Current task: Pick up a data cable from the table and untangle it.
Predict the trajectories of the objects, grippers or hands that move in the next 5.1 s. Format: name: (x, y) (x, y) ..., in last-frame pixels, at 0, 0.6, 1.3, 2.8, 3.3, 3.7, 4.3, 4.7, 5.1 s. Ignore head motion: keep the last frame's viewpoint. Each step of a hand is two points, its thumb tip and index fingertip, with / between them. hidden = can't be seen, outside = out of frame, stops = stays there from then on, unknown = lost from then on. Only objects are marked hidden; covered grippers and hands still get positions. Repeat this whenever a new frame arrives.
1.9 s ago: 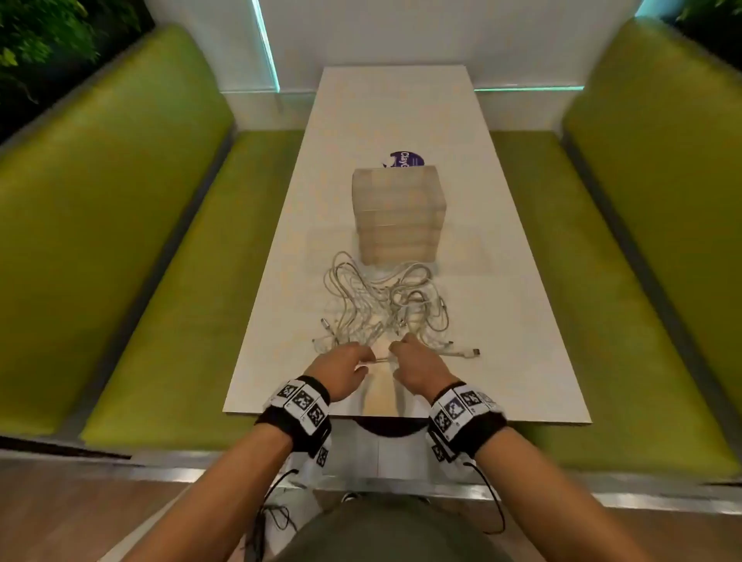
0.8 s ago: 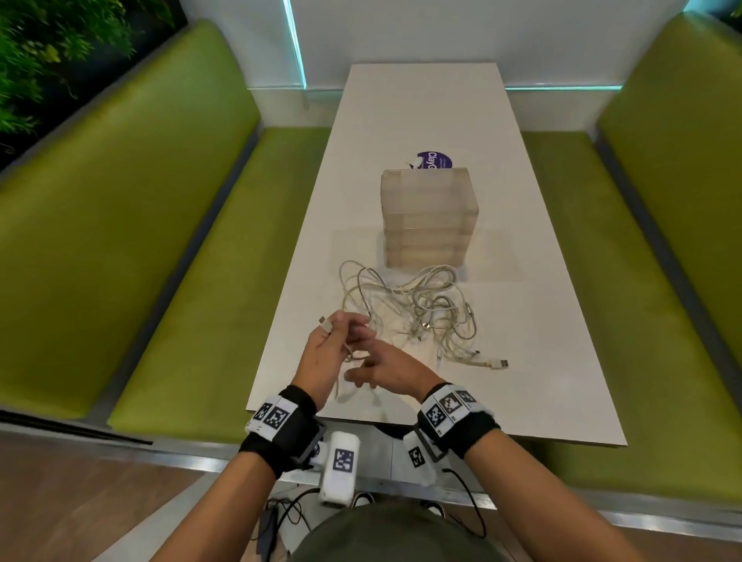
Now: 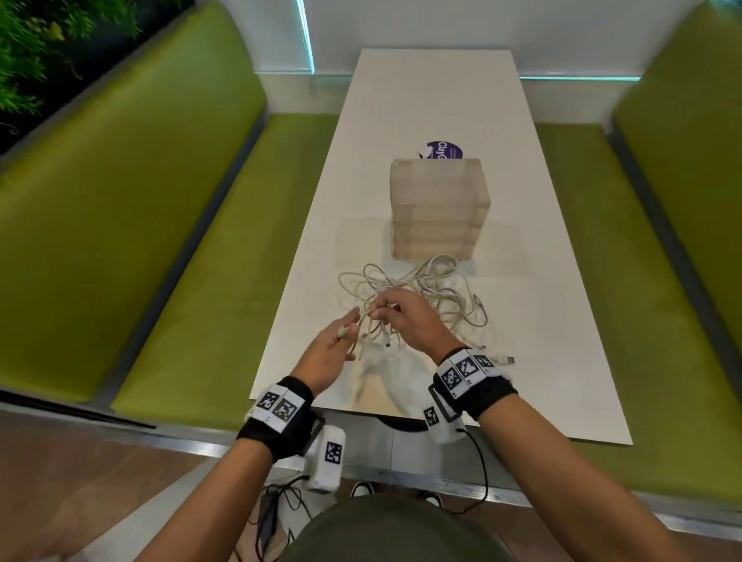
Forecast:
tangle of white data cables: (420, 298) (432, 302) (434, 303) (421, 285) (429, 280) (424, 290) stops
yellowish data cable: hidden hidden hidden hidden (365, 302) (389, 306) (372, 298) (397, 309) (398, 314)
left hand: (355, 324)/(358, 308) (354, 284)/(372, 293) (386, 306)/(374, 302) (401, 326)/(384, 319) (393, 301)/(369, 322) (418, 310)/(413, 296) (400, 292)/(404, 297) (408, 324)/(397, 300) (394, 323)/(392, 312)
right hand: (373, 313)/(370, 314) (371, 324)/(374, 321) (386, 314)/(384, 314) (398, 314)/(396, 312) (397, 304)/(404, 303) (400, 313)/(402, 313) (402, 308)/(410, 306) (408, 312)/(406, 310) (401, 320)/(406, 314)

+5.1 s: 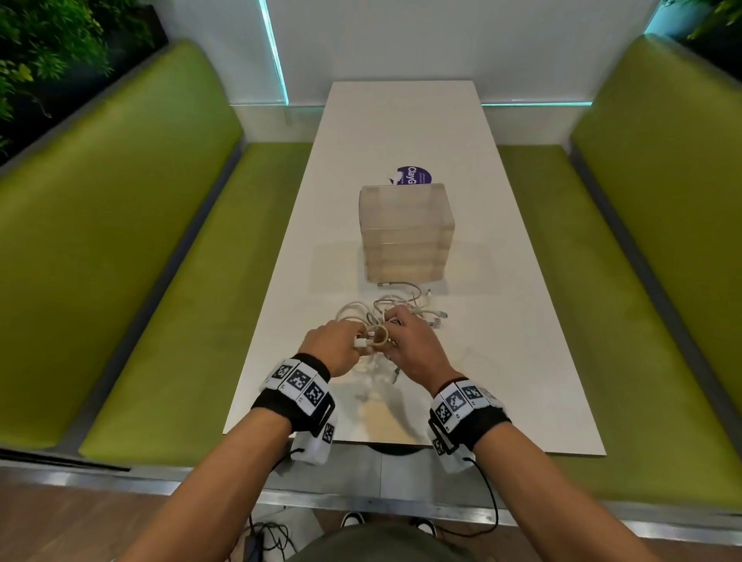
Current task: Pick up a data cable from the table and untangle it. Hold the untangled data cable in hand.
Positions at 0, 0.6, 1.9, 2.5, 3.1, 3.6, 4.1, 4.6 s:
tangle of white data cables: (392, 315) (376, 320) (378, 322) (381, 338) (381, 345) (389, 352) stops
yellowish data cable: (371, 337) (332, 326) (293, 294) (334, 334) (341, 376) (375, 424) (393, 445) (383, 460)
left hand: (367, 347)/(365, 335) (354, 327)/(347, 333) (310, 294)/(307, 299) (346, 345)/(341, 349) (361, 378)/(354, 381) (400, 442)/(388, 441) (351, 376)/(357, 393) (352, 382)/(363, 379)
right hand: (374, 344)/(379, 337) (371, 336)/(379, 334) (394, 328)/(387, 321) (436, 390)/(403, 350) (450, 363)/(420, 351) (390, 434)/(373, 372) (424, 443)/(391, 434) (412, 460)/(395, 436)

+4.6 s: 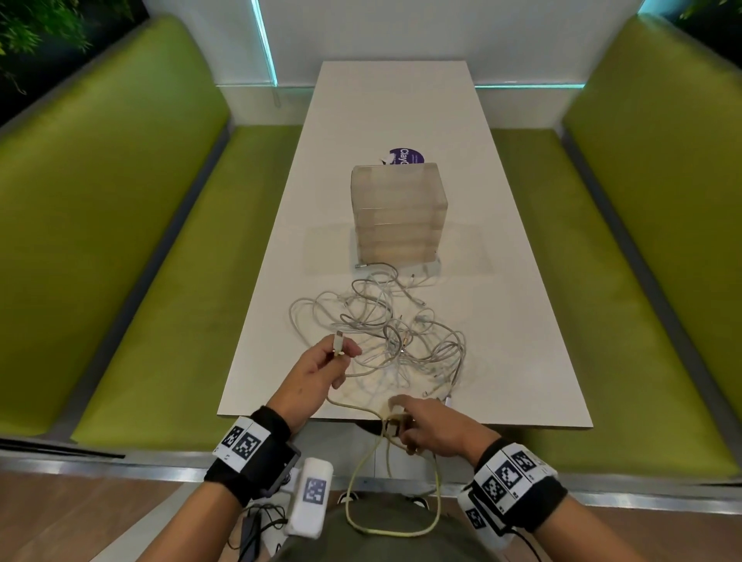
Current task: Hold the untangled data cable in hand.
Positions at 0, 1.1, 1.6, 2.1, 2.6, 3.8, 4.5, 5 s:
tangle of white data cables: (385, 329) (388, 327) (391, 322) (377, 316) (385, 317) (375, 297) (377, 301) (378, 308)
yellowish data cable: (377, 435) (352, 384) (364, 396) (394, 394) (386, 371) (333, 304) (337, 330) (340, 322)
left hand: (346, 359)/(356, 356) (356, 333)/(376, 338) (377, 348)/(396, 351) (413, 349)/(425, 344) (376, 309)/(388, 312) (301, 198)/(317, 204) (358, 271)/(358, 293) (358, 253)/(366, 271)
right hand: (406, 435)/(388, 413) (450, 395)/(438, 393) (443, 388)/(440, 378) (413, 336)/(420, 334) (433, 308)/(440, 306) (410, 294)/(404, 300) (398, 290)/(392, 285) (373, 307)/(375, 313)

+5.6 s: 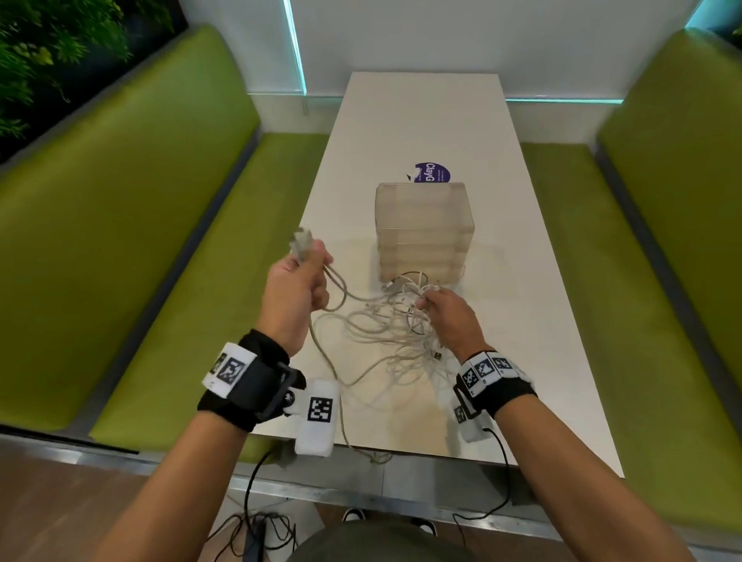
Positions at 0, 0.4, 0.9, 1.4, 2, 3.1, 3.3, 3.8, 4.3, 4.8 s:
tangle of white data cables: (394, 324) (401, 331) (398, 331) (401, 332) (406, 338) (409, 339) (409, 341) (396, 338) (403, 337) (411, 322)
yellowish data cable: (317, 338) (360, 357) (362, 366) (320, 348) (372, 358) (370, 357) (369, 361) (329, 366) (323, 371) (336, 417)
left hand: (316, 242)/(326, 266) (397, 283)/(388, 317) (407, 305)/(397, 332) (332, 246)/(332, 278) (406, 285)/(401, 308) (406, 298)/(393, 308) (408, 303)/(397, 312) (365, 295)/(351, 311) (362, 301)/(349, 316) (397, 369)/(386, 381)
right hand: (427, 301)/(418, 310) (410, 307)/(405, 306) (401, 313)/(399, 316) (423, 309)/(417, 314) (406, 313)/(401, 311) (416, 302)/(410, 301) (408, 301)/(406, 300) (391, 315)/(392, 296) (424, 312)/(419, 289) (385, 387)/(378, 342)

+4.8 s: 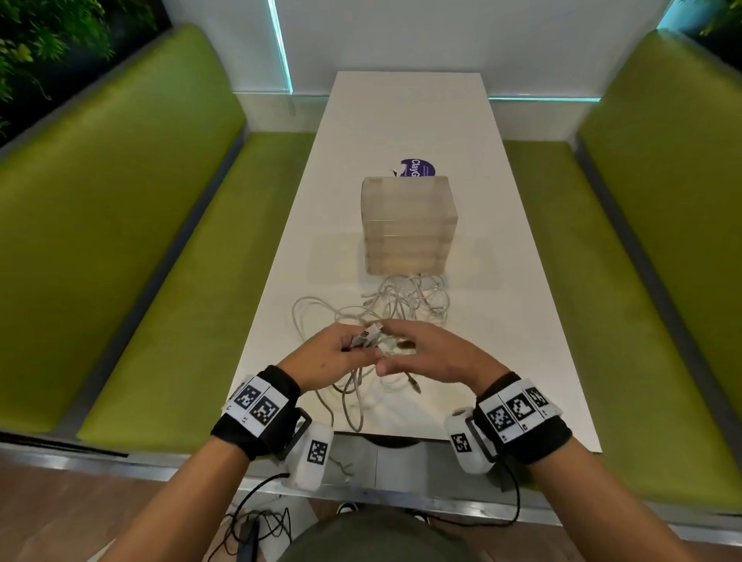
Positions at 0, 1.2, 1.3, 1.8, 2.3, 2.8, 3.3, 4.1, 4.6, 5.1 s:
tangle of white data cables: (397, 307) (393, 319) (392, 321) (398, 324) (398, 324) (400, 323) (397, 328) (400, 320) (400, 319) (384, 328)
yellowish data cable: (325, 400) (319, 393) (313, 389) (318, 392) (318, 392) (320, 394) (343, 376) (340, 369) (345, 368) (314, 356)
left hand: (383, 352)/(372, 364) (330, 316)/(332, 326) (315, 308)/(318, 319) (317, 307)/(330, 318) (320, 310)/(332, 321) (336, 330)/(342, 332) (357, 312)/(367, 315) (352, 304)/(362, 302) (333, 288)/(345, 295) (289, 266)/(305, 278)
right hand: (371, 369)/(365, 328) (404, 333)/(410, 333) (411, 328)/(412, 333) (392, 431)/(389, 419) (407, 389)/(401, 385) (450, 356)/(458, 352) (416, 310)/(403, 298) (378, 336)/(372, 339) (376, 341)/(381, 356) (410, 288)/(410, 313)

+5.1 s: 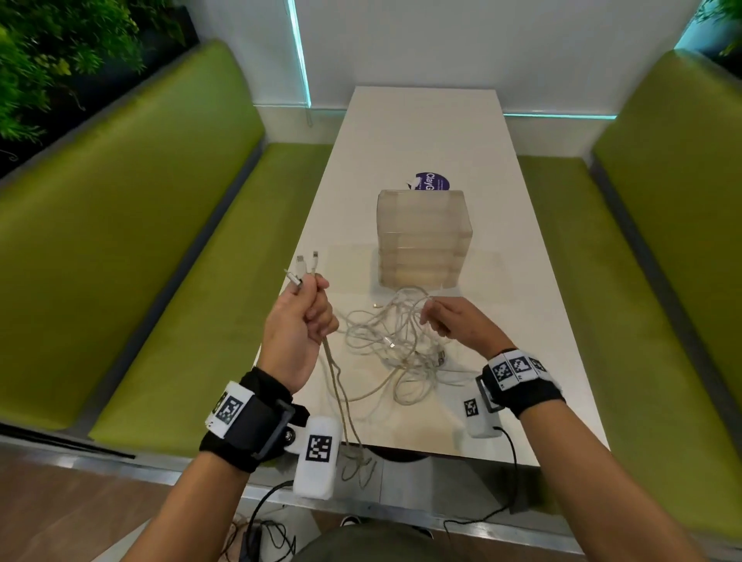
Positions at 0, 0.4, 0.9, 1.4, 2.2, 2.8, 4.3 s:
tangle of white data cables: (400, 340) (412, 349) (413, 339) (409, 345) (406, 340) (416, 349) (406, 345)
yellowish data cable: (329, 365) (364, 372) (364, 360) (361, 377) (333, 361) (366, 385) (316, 378)
left hand: (308, 276)/(324, 288) (402, 311)/(400, 299) (358, 263)/(370, 290) (395, 302)/(402, 315) (341, 271)/(331, 296) (403, 311)/(396, 322) (335, 285)/(332, 301)
right hand: (425, 301)/(423, 325) (396, 321)/(397, 342) (425, 306)/(423, 320) (399, 297)/(391, 304) (435, 303)/(433, 298) (402, 302)/(396, 303) (427, 301)/(425, 299)

